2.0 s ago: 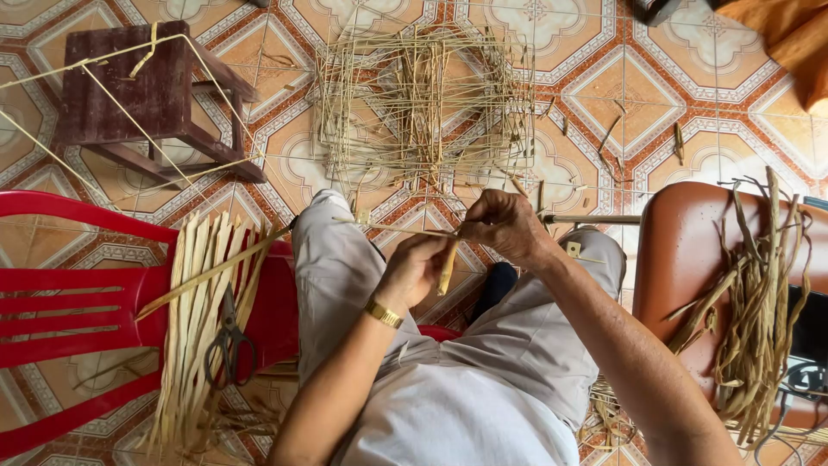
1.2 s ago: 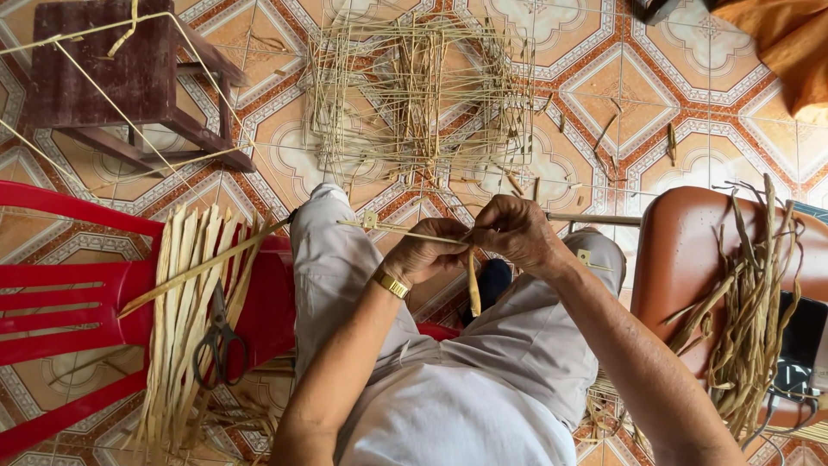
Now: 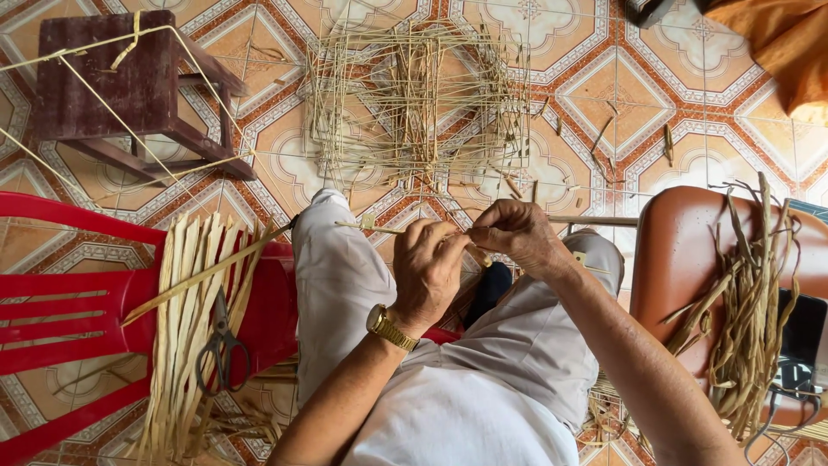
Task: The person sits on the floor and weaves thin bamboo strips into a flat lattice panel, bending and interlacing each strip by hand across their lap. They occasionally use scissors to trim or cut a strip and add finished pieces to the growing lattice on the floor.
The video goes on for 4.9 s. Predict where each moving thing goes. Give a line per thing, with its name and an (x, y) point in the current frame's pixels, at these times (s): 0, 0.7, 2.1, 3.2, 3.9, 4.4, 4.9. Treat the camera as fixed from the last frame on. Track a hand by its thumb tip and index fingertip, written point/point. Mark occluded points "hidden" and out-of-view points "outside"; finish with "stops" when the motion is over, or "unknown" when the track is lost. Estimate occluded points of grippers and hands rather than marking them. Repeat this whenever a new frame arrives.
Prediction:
short dried fiber strip: (474, 249) (482, 251) (420, 277) (461, 232) (465, 230) stops
left hand: (464, 248)/(466, 237) (445, 245)/(454, 252) (410, 257)/(405, 230) (450, 218)/(445, 227) (460, 226)/(456, 225) (460, 218)/(455, 219) (459, 231)/(460, 224)

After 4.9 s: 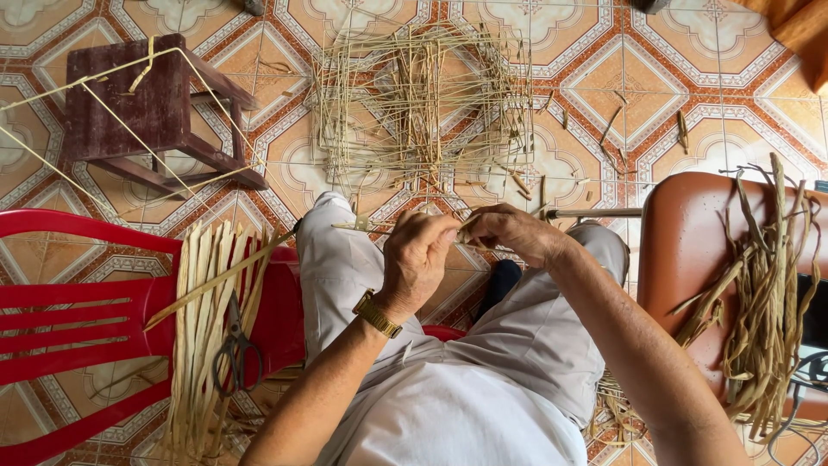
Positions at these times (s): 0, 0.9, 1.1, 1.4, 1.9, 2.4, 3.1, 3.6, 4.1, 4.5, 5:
short dried fiber strip: (464, 228) (464, 224) (458, 227) (470, 235) (457, 221) (466, 233) (455, 244) (427, 248) (432, 251) (442, 239) (454, 246)
left hand: (454, 231)/(455, 224) (455, 223)/(454, 218) (451, 214)/(449, 212) (475, 253)/(470, 248) (462, 231)/(454, 202) (458, 232)/(460, 230) (449, 244)/(449, 237) (460, 236)/(475, 231) (461, 224)/(470, 219) (456, 214)/(456, 195) (450, 274)/(457, 256)
right hand: (473, 230)/(465, 239) (478, 212)/(468, 228) (484, 211)/(466, 223) (492, 183)/(463, 222) (471, 226)/(467, 228) (468, 219)/(468, 231) (465, 245)/(463, 239) (467, 234)/(471, 225) (469, 235)/(473, 227) (470, 224)/(467, 211) (465, 215)/(461, 206)

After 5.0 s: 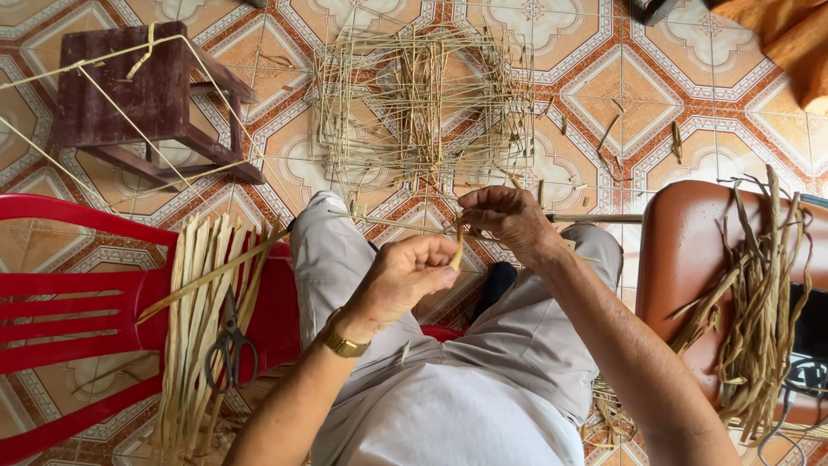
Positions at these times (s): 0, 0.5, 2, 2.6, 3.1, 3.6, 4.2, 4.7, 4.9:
short dried fiber strip: (458, 246) (466, 229) (433, 218) (461, 211) (463, 206) (464, 217) (454, 209) (451, 206) (459, 227)
left hand: (453, 274)/(461, 256) (455, 228)/(458, 225) (426, 215)/(427, 223) (454, 217)/(455, 221) (472, 212)/(463, 207) (454, 206)/(450, 207) (451, 191)/(446, 197) (452, 202)/(446, 199) (461, 247)/(457, 248)
right hand: (468, 215)/(464, 206) (471, 212)/(466, 205) (471, 212)/(469, 208) (475, 211)/(472, 203) (474, 210)/(474, 200) (467, 209)/(470, 224) stops

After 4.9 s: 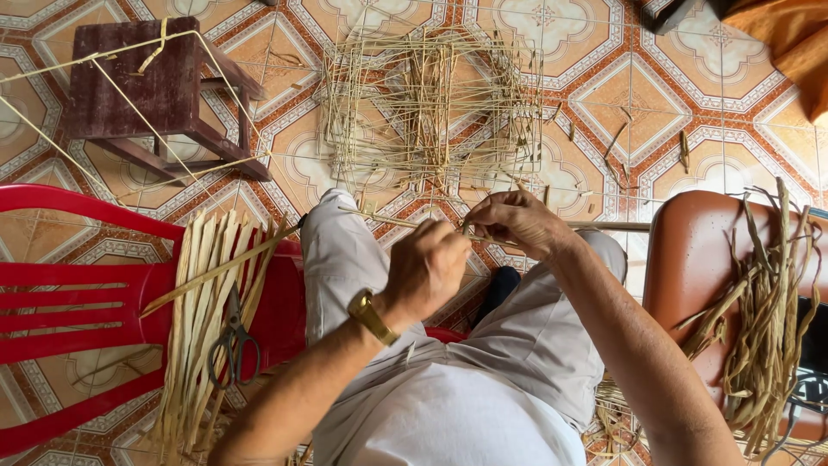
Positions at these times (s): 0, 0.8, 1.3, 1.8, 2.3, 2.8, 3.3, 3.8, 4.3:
thin rectangular wire frame: (474, 234) (467, 238) (465, 237) (462, 238) (465, 233) (460, 234) (457, 228) (455, 234) (451, 237)
short dried fiber strip: (466, 229) (472, 239) (480, 241) (480, 243) (465, 222) (460, 219) (454, 222) (455, 227) (430, 202)
left hand: (468, 249)/(464, 249) (463, 239)/(467, 235) (452, 223)/(449, 225) (460, 237)/(461, 225) (460, 224)/(462, 221) (448, 224)/(457, 219) (443, 232)/(446, 218) (437, 216)/(436, 215) (403, 228)/(399, 218)
right hand: (474, 218)/(476, 223) (461, 224)/(473, 223) (468, 231)/(475, 226) (461, 231)/(463, 222) (486, 235)/(491, 227) (470, 222)/(482, 191) (476, 196)/(462, 211) (451, 215)/(450, 220) (453, 216)/(453, 221)

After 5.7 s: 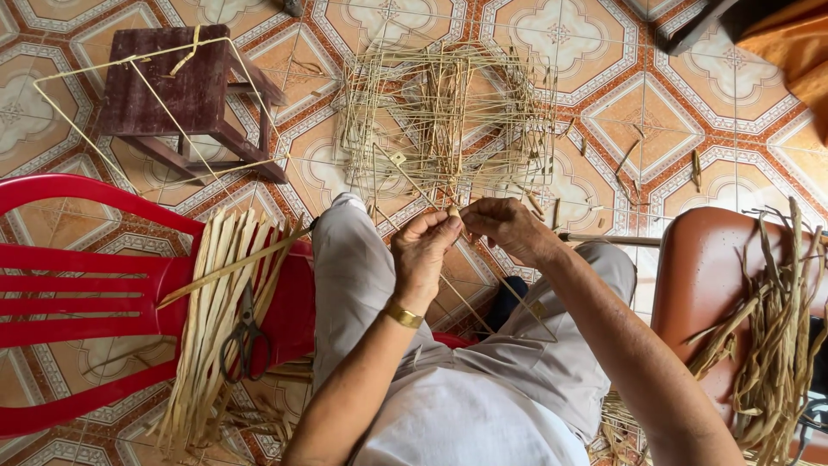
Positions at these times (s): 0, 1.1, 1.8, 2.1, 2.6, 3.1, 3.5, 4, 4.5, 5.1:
short dried fiber strip: (454, 212) (442, 219) (454, 209) (455, 212) (448, 207) (436, 200) (434, 208) (447, 216) (439, 217) (453, 217)
left hand: (459, 222)/(457, 215) (430, 218)/(434, 221) (446, 196)/(432, 160) (449, 213)/(449, 206) (455, 219)/(447, 185) (433, 201)/(422, 175) (399, 169)/(384, 148) (433, 211)/(438, 214) (423, 199)/(408, 211) (436, 215)/(424, 223)
right hand: (466, 218)/(460, 222) (469, 215)/(467, 224) (466, 219)/(463, 223) (466, 218)/(460, 217) (460, 223)/(459, 224) (450, 225)/(450, 226) stops

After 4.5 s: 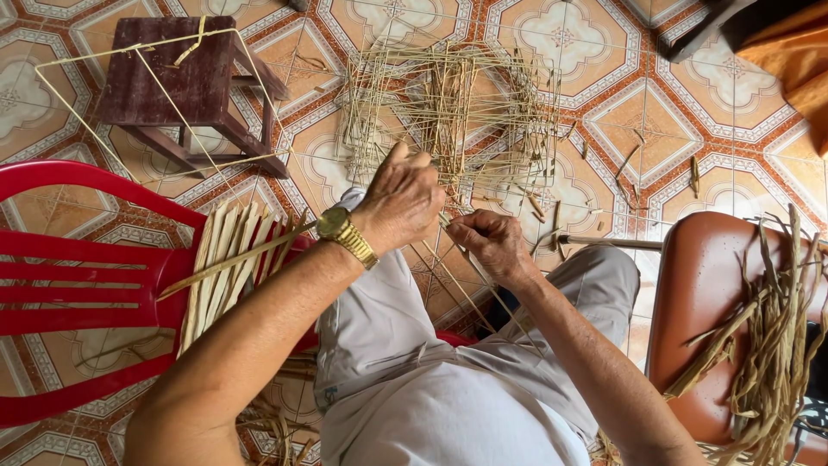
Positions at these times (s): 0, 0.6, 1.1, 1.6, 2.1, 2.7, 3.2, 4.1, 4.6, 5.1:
thin rectangular wire frame: (455, 256) (456, 256) (453, 252) (450, 256) (448, 255) (447, 254) (445, 255) (444, 255) (444, 259) (438, 264)
short dried fiber strip: (444, 219) (458, 219) (445, 224) (445, 223) (437, 218) (434, 218) (431, 215) (437, 223) (433, 228) (428, 235)
left hand: (427, 201)/(413, 212) (442, 217)/(429, 224) (431, 233)/(430, 223) (432, 224)/(437, 211) (431, 225)/(429, 215) (428, 224)/(419, 208) (428, 219)/(416, 203) (433, 226)/(430, 224) (434, 238)/(436, 244) (426, 243)/(431, 243)
right hand: (452, 229)/(451, 232) (454, 229)/(455, 225) (453, 223)/(451, 217) (447, 227)/(445, 219) (444, 225)/(447, 223) (445, 225)/(444, 216) (442, 224)/(441, 214) (449, 227)/(440, 229) (444, 232)/(442, 220) (434, 253)/(435, 239)

